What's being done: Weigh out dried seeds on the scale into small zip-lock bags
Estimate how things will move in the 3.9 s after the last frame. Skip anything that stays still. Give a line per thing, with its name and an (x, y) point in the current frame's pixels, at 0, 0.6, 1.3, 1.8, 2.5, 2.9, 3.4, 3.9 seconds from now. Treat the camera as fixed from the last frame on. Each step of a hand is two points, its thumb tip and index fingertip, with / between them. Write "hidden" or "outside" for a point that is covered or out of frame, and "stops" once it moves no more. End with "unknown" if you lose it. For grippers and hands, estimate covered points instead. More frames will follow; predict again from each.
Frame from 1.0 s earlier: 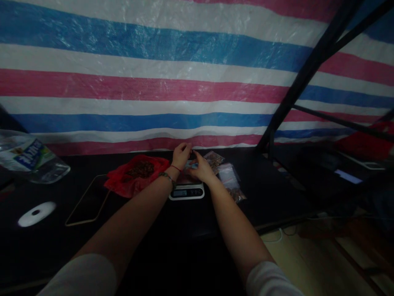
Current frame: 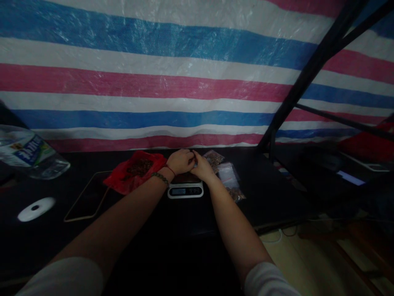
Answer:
small clear plastic cup: (195, 164) (195, 163) (194, 163) (191, 165) (189, 162) (191, 160) (187, 162) (187, 162)
handful of dried brown seeds: hidden hidden hidden (181, 151) (174, 153) (180, 152) (169, 151) (174, 155)
left hand: (194, 161)/(193, 160) (194, 162)/(191, 161) (194, 162)/(191, 160) (181, 141)/(183, 146) (168, 136)/(172, 143) (183, 142)/(183, 145) (168, 138)/(168, 140) (173, 141)/(174, 144)
right hand: (191, 168)/(193, 150) (192, 168)/(191, 152) (190, 168)/(189, 154) (187, 168)/(188, 157) (184, 166)/(183, 156) (186, 164)/(184, 154) (179, 167)/(181, 158) (178, 166)/(181, 159)

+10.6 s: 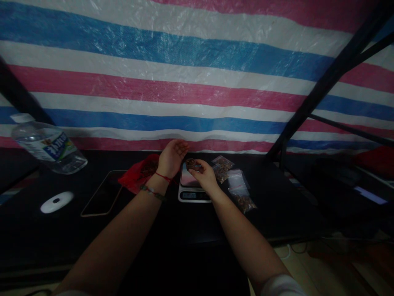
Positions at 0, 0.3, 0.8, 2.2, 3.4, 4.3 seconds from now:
small clear plastic cup: (195, 166) (204, 160) (202, 167) (195, 169) stops
handful of dried brown seeds: (194, 164) (203, 159) (201, 164) (195, 167) stops
left hand: (175, 142)/(180, 143) (163, 155)/(167, 152) (189, 235)/(198, 233) (196, 163)/(200, 162) (194, 160)/(198, 161) (165, 181)/(167, 171)
right hand: (189, 170)/(191, 162) (199, 164)/(201, 155) (199, 170)/(199, 163) (204, 166)/(203, 165) (205, 163)/(200, 161) unknown

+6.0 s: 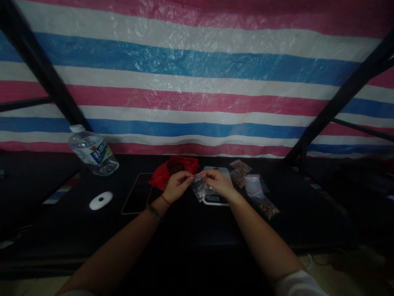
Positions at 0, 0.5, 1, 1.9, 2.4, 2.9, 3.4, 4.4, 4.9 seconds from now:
small clear zip-lock bag: (200, 185) (195, 174) (191, 169) (192, 170) (189, 186) (199, 176) (198, 181) stops
handful of dried brown seeds: (216, 171) (216, 171) (216, 171) (216, 171) (216, 171) (216, 171) (218, 172) (209, 176) (203, 179)
left hand: (193, 178)/(194, 179) (190, 175)/(189, 177) (196, 181)/(194, 186) (198, 188)/(197, 185) (194, 197)/(197, 175) (203, 184)/(203, 172) (203, 188)/(202, 177) stops
right hand: (204, 179)/(198, 178) (197, 181)/(199, 177) (197, 178)/(192, 180) (197, 179)/(193, 174) (191, 188)/(188, 185) (230, 159)/(226, 157) (215, 178)/(216, 169) (208, 182)/(206, 172) (209, 183)/(205, 174)

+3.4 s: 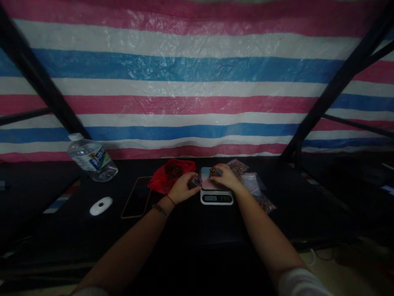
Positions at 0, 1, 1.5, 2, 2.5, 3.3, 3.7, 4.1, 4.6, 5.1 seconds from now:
small clear plastic cup: (216, 173) (209, 176) (206, 177) (210, 173) (215, 172) (212, 175) stops
small clear zip-lock bag: (195, 181) (196, 180) (196, 180) (195, 178) (191, 177) (194, 198) (191, 200) (187, 199) (186, 197) (189, 194)
handful of dried brown seeds: (215, 172) (206, 176) (200, 179) (194, 179) (190, 179) (196, 199) (194, 199) (191, 198) (190, 195) (192, 193)
left hand: (200, 188)/(199, 177) (202, 186)/(199, 174) (203, 188)/(200, 175) (202, 184)/(198, 174) (196, 182)/(196, 172) (203, 207)/(209, 196) (202, 208)/(208, 199) (201, 207)/(208, 197) (200, 202)/(207, 195) (199, 199)/(203, 193)
right hand: (212, 178)/(213, 169) (205, 182)/(203, 173) (206, 182)/(201, 174) (207, 179)/(204, 166) (213, 175)/(211, 164) (192, 163)/(186, 163) (172, 177)/(167, 172) (174, 180)/(167, 174) unknown

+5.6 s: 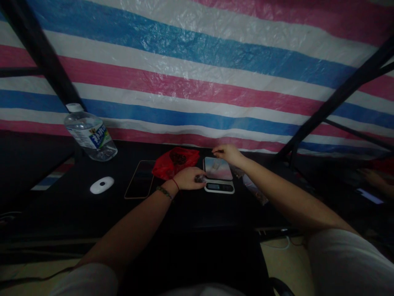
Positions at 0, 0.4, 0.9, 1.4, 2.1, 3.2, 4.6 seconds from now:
handful of dried brown seeds: (199, 178) hidden hidden hidden hidden (192, 182) (197, 181)
pinch of dried brown seeds: (214, 153) (217, 156) (219, 157) (218, 158) (218, 158) (217, 165) (217, 165)
left hand: (205, 185)/(207, 179) (216, 175)/(212, 159) (223, 164)/(224, 160) (223, 165)/(222, 161) (223, 166)/(222, 163) (210, 160)/(209, 157) (202, 187)/(205, 176)
right hand: (215, 154)/(211, 152) (218, 159)/(214, 157) (219, 159)/(216, 159) (218, 161)/(215, 160) (217, 160)/(216, 160) (228, 150)/(225, 151) (197, 149)/(190, 149)

